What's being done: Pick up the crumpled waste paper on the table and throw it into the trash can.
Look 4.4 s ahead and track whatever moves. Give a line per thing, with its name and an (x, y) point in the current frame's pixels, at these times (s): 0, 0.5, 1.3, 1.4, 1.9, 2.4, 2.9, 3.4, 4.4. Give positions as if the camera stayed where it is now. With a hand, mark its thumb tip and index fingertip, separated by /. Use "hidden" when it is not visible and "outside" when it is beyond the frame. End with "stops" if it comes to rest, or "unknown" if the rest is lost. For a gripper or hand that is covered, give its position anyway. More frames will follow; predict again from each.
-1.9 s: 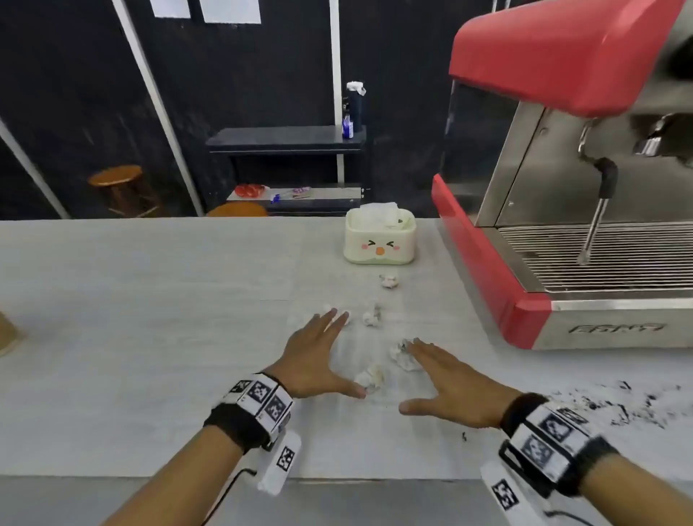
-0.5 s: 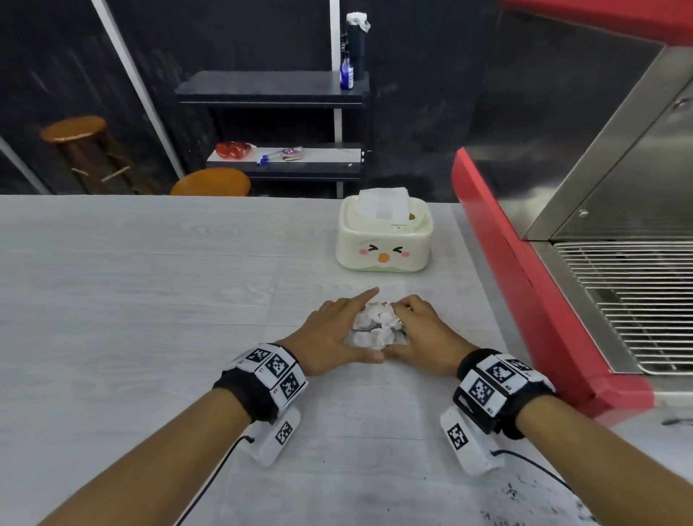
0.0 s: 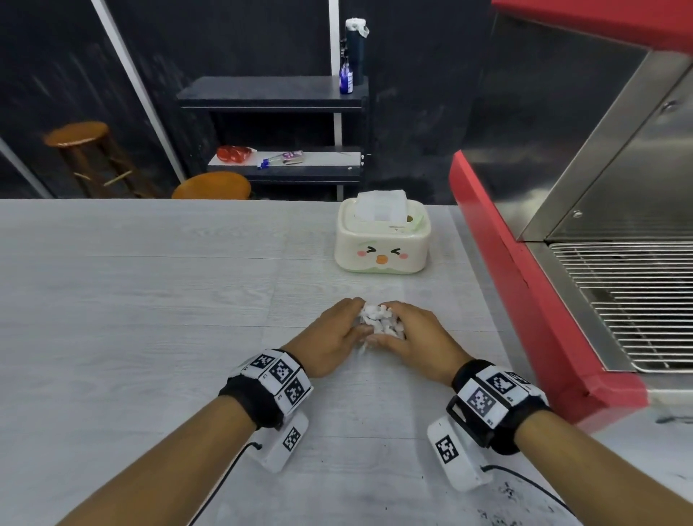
crumpled white waste paper: (379, 321) (391, 319) outside outside hidden outside outside outside outside
left hand: (372, 325)/(369, 323) (381, 320)/(388, 315) outside outside outside outside outside outside outside
right hand: (366, 337)/(371, 316) (388, 321)/(392, 306) outside outside outside outside outside outside outside

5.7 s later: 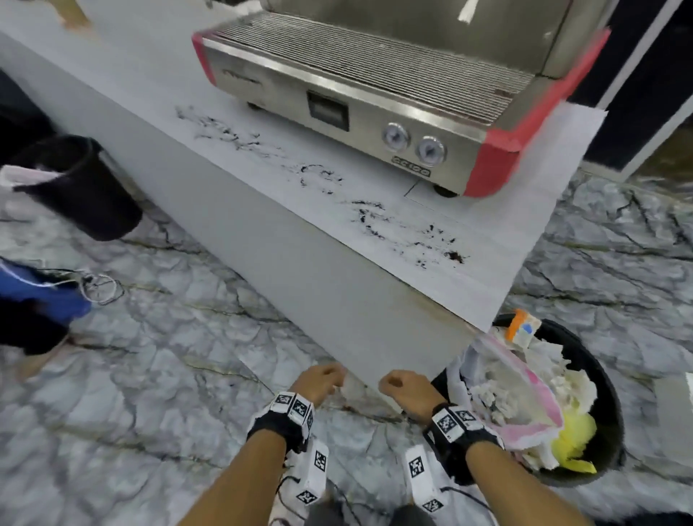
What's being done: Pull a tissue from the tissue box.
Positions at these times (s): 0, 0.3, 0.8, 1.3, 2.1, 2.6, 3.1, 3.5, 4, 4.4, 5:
white tissue sheet: hidden hidden hidden (253, 2) (253, 2) (253, 2) (253, 2) (253, 2) outside (261, 2) outside
left hand: (344, 375)/(346, 378) (229, 368)/(232, 372) (166, 317)/(172, 322) (119, 243)/(122, 247) (68, 141)/(72, 145) (70, 29)/(82, 35) outside outside outside outside/(260, 0) outside
right hand: (379, 385)/(381, 391) (272, 349)/(278, 353) (206, 303)/(213, 308) (176, 255)/(179, 259) (67, 132)/(70, 137) (71, 27)/(72, 28) outside outside outside (265, 2)/(274, 7) outside

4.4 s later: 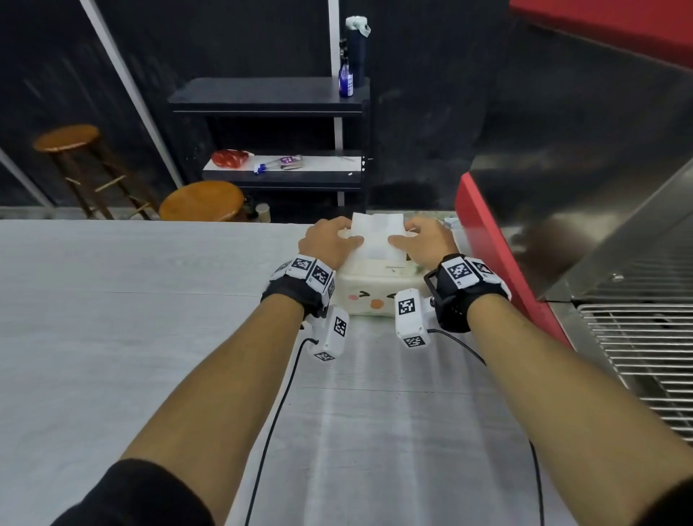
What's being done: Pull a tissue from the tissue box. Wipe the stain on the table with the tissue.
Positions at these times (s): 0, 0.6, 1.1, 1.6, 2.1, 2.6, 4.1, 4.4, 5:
white tissue sheet: (378, 235) (376, 211) (350, 341) outside outside outside outside outside (292, 468)
left hand: (362, 235)/(354, 227) (356, 217)/(354, 212) (332, 338)/(317, 325) outside outside outside outside/(226, 482) outside/(233, 478) (243, 476)/(244, 421)
right hand: (393, 236)/(397, 234) (397, 205)/(402, 211) (372, 327)/(379, 330) outside outside outside outside/(279, 483) outside/(351, 480) (266, 503)/(281, 440)

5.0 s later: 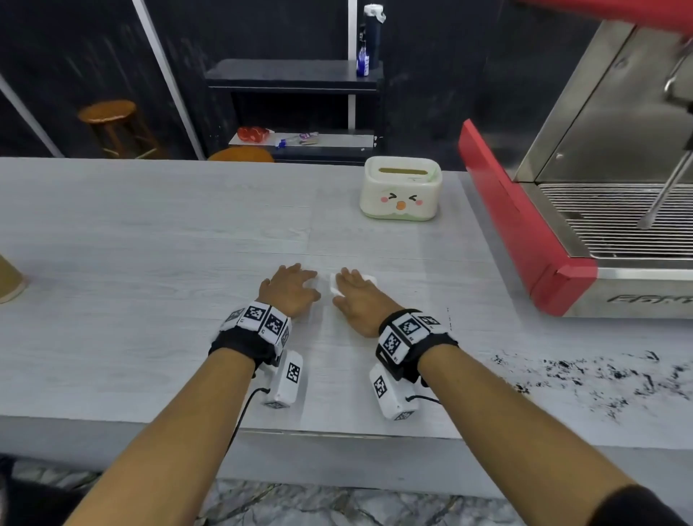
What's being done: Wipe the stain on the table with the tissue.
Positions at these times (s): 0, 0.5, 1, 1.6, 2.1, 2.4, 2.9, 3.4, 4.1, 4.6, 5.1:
white tissue sheet: (351, 285) (386, 292) (423, 272) (401, 261) (450, 268) (477, 288) (446, 283) (458, 314) (408, 338) (481, 341) (442, 386)
left hand: (318, 292)/(313, 269) (320, 298)/(316, 268) (339, 283)/(331, 258) (360, 281)/(352, 251) (359, 282)/(352, 252) (357, 286)/(352, 255) (377, 300)/(366, 268) (390, 326)/(373, 291) (374, 345)/(377, 305) (377, 348)/(376, 308) (405, 362)/(398, 326)
right hand: (337, 299)/(341, 274) (367, 307)/(375, 275) (421, 283)/(418, 267) (378, 274)/(387, 247) (427, 277)/(441, 253) (451, 295)/(468, 272) (439, 289)/(442, 272) (445, 334)/(442, 301) (392, 359)/(390, 322) (461, 356)/(464, 320) (418, 409)/(416, 363)

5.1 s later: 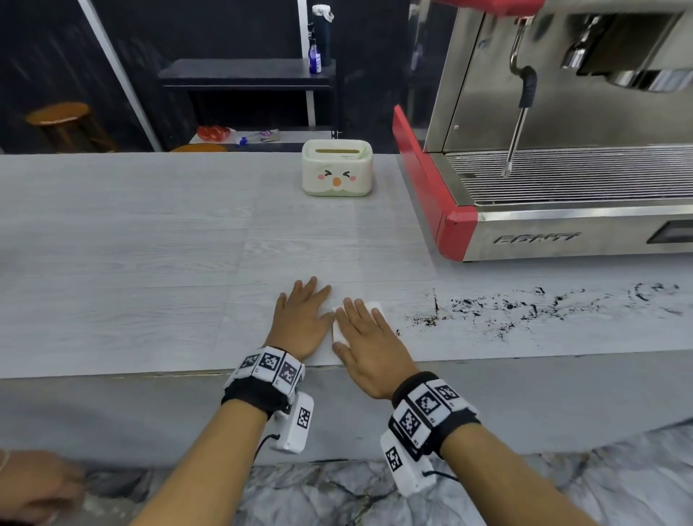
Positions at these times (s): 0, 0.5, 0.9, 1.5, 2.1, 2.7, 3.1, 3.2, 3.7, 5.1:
white tissue sheet: (358, 322) (422, 314) (375, 321) (457, 306) (423, 289) (427, 320) (468, 315) (481, 312) (449, 295) (500, 304)
left hand: (332, 309)/(328, 281) (330, 310)/(328, 283) (331, 310)/(328, 283) (330, 311)/(328, 283) (332, 313)/(329, 286) (332, 314)/(329, 287) (334, 314)/(329, 287) (334, 314)/(329, 287) (333, 315)/(330, 288) (468, 308)/(461, 284)
right hand: (335, 339)/(339, 308) (401, 328)/(404, 295) (356, 336)/(358, 305) (436, 315)/(443, 286) (401, 300)/(410, 271) (415, 326)/(413, 294) (451, 326)/(449, 295) (466, 324)/(462, 293) (431, 305)/(434, 274) (488, 317)/(473, 297)

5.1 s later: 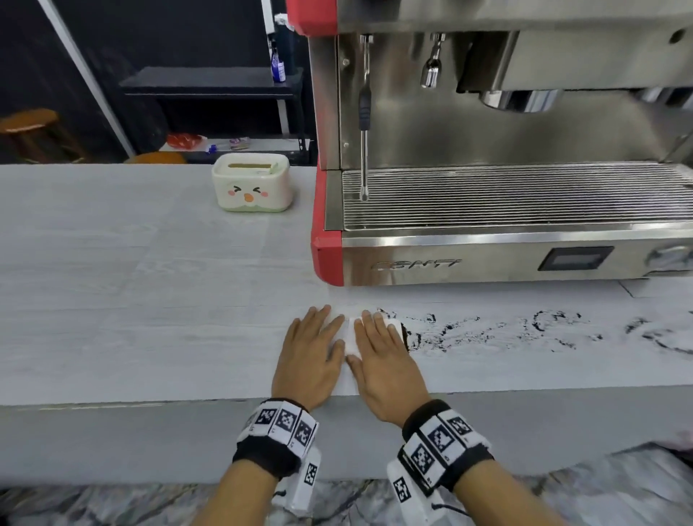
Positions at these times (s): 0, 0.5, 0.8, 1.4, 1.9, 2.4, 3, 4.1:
white tissue sheet: (376, 334) (429, 329) (371, 318) (440, 313) (386, 355) (447, 337) (409, 323) (446, 340)
right hand: (351, 349)/(357, 324) (414, 340)/(412, 309) (356, 329)/(358, 298) (427, 325)/(431, 295) (367, 368)/(371, 338) (429, 346)/(433, 314) (388, 334)/(396, 302) (433, 350)/(426, 316)

